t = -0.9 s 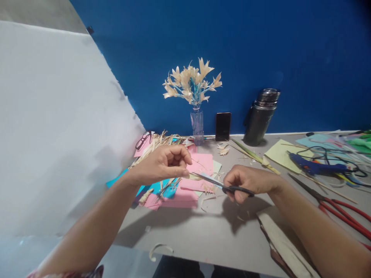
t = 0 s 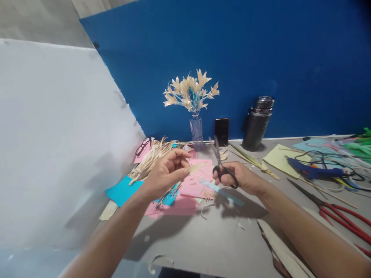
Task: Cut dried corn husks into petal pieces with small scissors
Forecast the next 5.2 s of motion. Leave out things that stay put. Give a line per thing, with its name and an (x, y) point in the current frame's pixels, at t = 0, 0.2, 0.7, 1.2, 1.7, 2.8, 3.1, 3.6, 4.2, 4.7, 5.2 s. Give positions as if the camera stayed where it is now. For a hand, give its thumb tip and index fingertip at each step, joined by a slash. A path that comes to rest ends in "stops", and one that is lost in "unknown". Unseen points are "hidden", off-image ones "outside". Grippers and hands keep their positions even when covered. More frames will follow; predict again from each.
small black-handled scissors: (220, 164) (226, 157) (225, 154) (207, 176) (206, 175) (207, 175) (207, 175) (213, 169) (217, 177) (217, 178) (218, 185)
long dried corn husk strip: (192, 168) (207, 169) (206, 196) (196, 197) (197, 200) (191, 199) (188, 199) (216, 209) (189, 195) (188, 196) (191, 207)
left hand: (191, 169)/(190, 158) (208, 173)/(200, 164) (214, 175)/(208, 178) (199, 166)/(197, 161) (199, 167)/(197, 161) (197, 168)/(195, 162) (197, 167)/(198, 161) (205, 172)/(202, 176) (201, 170)/(199, 174) (202, 174)/(202, 175) (201, 167)/(201, 173)
right hand: (218, 180)/(215, 178) (213, 172)/(212, 165) (212, 167)/(216, 165) (199, 183)/(206, 192) (201, 183)/(208, 192) (199, 183)/(209, 194) (201, 182)/(210, 193) (201, 182)/(206, 184) (219, 189)/(229, 187) (217, 191)/(231, 186) (220, 200)/(233, 194)

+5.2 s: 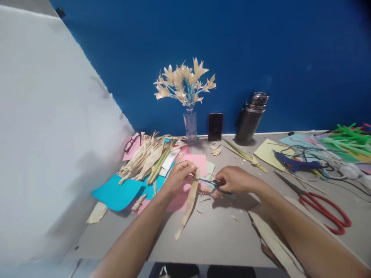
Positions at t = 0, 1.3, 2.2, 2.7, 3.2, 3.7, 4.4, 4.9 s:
small black-handled scissors: (213, 182) (218, 162) (214, 161) (214, 163) (210, 165) (201, 175) (215, 163) (216, 163)
small corn husk petal piece: hidden (205, 171) (203, 170) (203, 175) (201, 171) (193, 168) (207, 179) (202, 171)
left hand: (197, 167)/(197, 172) (211, 178)/(206, 177) (203, 170)/(201, 173) (205, 174)/(202, 174) (203, 173)/(199, 175) (197, 171)/(192, 173) (206, 182)/(202, 181) (204, 175)/(200, 177)
right hand: (215, 197)/(228, 191) (207, 170)/(210, 169) (204, 171)/(208, 171) (203, 175)/(208, 176) (201, 175)/(206, 181) (199, 179)/(201, 191) (205, 174)/(209, 171) (206, 171)/(209, 170)

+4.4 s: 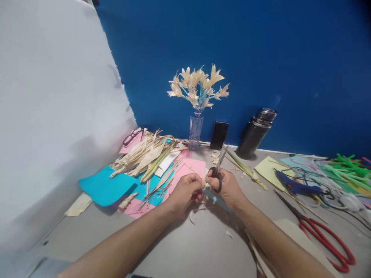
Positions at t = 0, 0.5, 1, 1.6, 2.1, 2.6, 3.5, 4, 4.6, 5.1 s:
small black-handled scissors: (217, 169) (218, 169) (215, 169) (216, 170) (214, 171) (218, 167) (211, 171) (201, 187) (202, 186) (221, 168)
small corn husk petal piece: (206, 185) (203, 175) (200, 173) (204, 179) (202, 176) (203, 181) (198, 174) (190, 168) (185, 163) (205, 176)
left hand: (205, 187)/(201, 186) (205, 180)/(199, 182) (202, 178)/(199, 179) (198, 177)/(204, 177) (206, 179)/(200, 181) (205, 181)/(199, 183) (194, 175)/(193, 175) (188, 168)/(186, 168) (189, 168)/(185, 169) (200, 176)/(199, 177)
right hand: (205, 179)/(209, 177) (206, 176)/(210, 175) (203, 177)/(207, 180) (206, 180)/(208, 181) (202, 181)/(207, 178) (205, 178)/(209, 175) (201, 181)/(205, 184) (199, 194)/(202, 206) (197, 195)/(207, 203) (208, 176)/(212, 173)

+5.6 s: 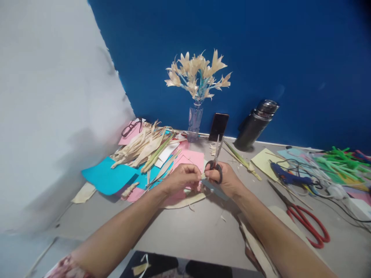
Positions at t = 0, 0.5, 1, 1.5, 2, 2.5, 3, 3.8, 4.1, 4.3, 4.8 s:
small black-handled scissors: (215, 162) (202, 170) (200, 174) (202, 172) (199, 175) (202, 172) (215, 164) (206, 168) (201, 173) stops
small corn husk petal piece: (202, 177) (195, 161) (193, 163) (194, 165) (192, 164) (194, 165) (202, 177) (198, 171) (194, 161) stops
left hand: (204, 179)/(200, 180) (199, 164)/(194, 167) (197, 165)/(192, 168) (197, 166)/(194, 169) (195, 167)/(192, 169) (196, 168)/(193, 170) (204, 175)/(199, 176) (199, 166)/(196, 169) (196, 163)/(193, 164) stops
right hand: (205, 172)/(207, 171) (199, 173)/(199, 187) (194, 179)/(200, 192) (195, 176)/(201, 188) (193, 181)/(199, 192) (195, 178)/(201, 186) (203, 174)/(207, 170) (198, 175)/(202, 178) (198, 180)/(201, 189) (197, 181)/(201, 190) (194, 184)/(202, 192)

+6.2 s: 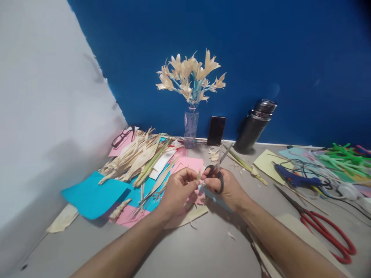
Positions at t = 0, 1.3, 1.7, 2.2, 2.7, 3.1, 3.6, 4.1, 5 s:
small black-handled scissors: (216, 168) (222, 168) (218, 172) (217, 171) (217, 167) (216, 166) (250, 148) (243, 150) (223, 157)
small corn husk petal piece: (199, 177) (206, 188) (207, 192) (207, 191) (203, 174) (193, 170) (202, 162) (226, 153) hidden
left hand: (203, 182)/(198, 181) (207, 189)/(202, 192) (208, 193)/(203, 194) (207, 191)/(201, 193) (201, 179)/(197, 179) (197, 175)/(191, 175) (207, 166)/(200, 165) (228, 143)/(223, 143) (238, 181)/(239, 158)
right hand: (203, 180)/(206, 174) (213, 181)/(211, 179) (208, 188)/(208, 184) (207, 188)/(207, 183) (205, 177)/(207, 174) (207, 171)/(208, 179) (246, 143)/(236, 152) (235, 152)/(234, 161) (219, 168)/(226, 173)

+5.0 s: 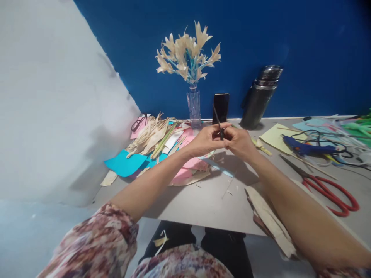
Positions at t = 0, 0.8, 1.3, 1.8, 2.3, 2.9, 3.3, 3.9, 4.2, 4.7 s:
small black-handled scissors: (220, 129) (223, 138) (221, 143) (222, 140) (215, 135) (232, 124) (218, 136) (209, 142) stops
tapered dried corn husk strip: hidden (167, 135) (167, 135) (172, 129) (201, 143) (210, 155) (202, 175) (193, 176) (196, 178) (197, 173)
left hand: (229, 146)/(234, 127) (185, 169)/(184, 174) (168, 157)/(167, 160) (162, 143)/(162, 147) (199, 153)/(194, 155) (213, 160)/(204, 164) (210, 152)/(204, 157) (203, 147)/(201, 151) (201, 149)/(203, 152) (202, 146)/(203, 148)
right hand: (217, 138)/(224, 143) (219, 145)/(227, 148) (219, 148)/(226, 150) (218, 146)/(226, 149) (206, 145)/(206, 141) (219, 133)/(224, 131) (207, 144)/(212, 143) (198, 154)/(202, 152) (201, 156)/(203, 153) (199, 153)/(204, 150)

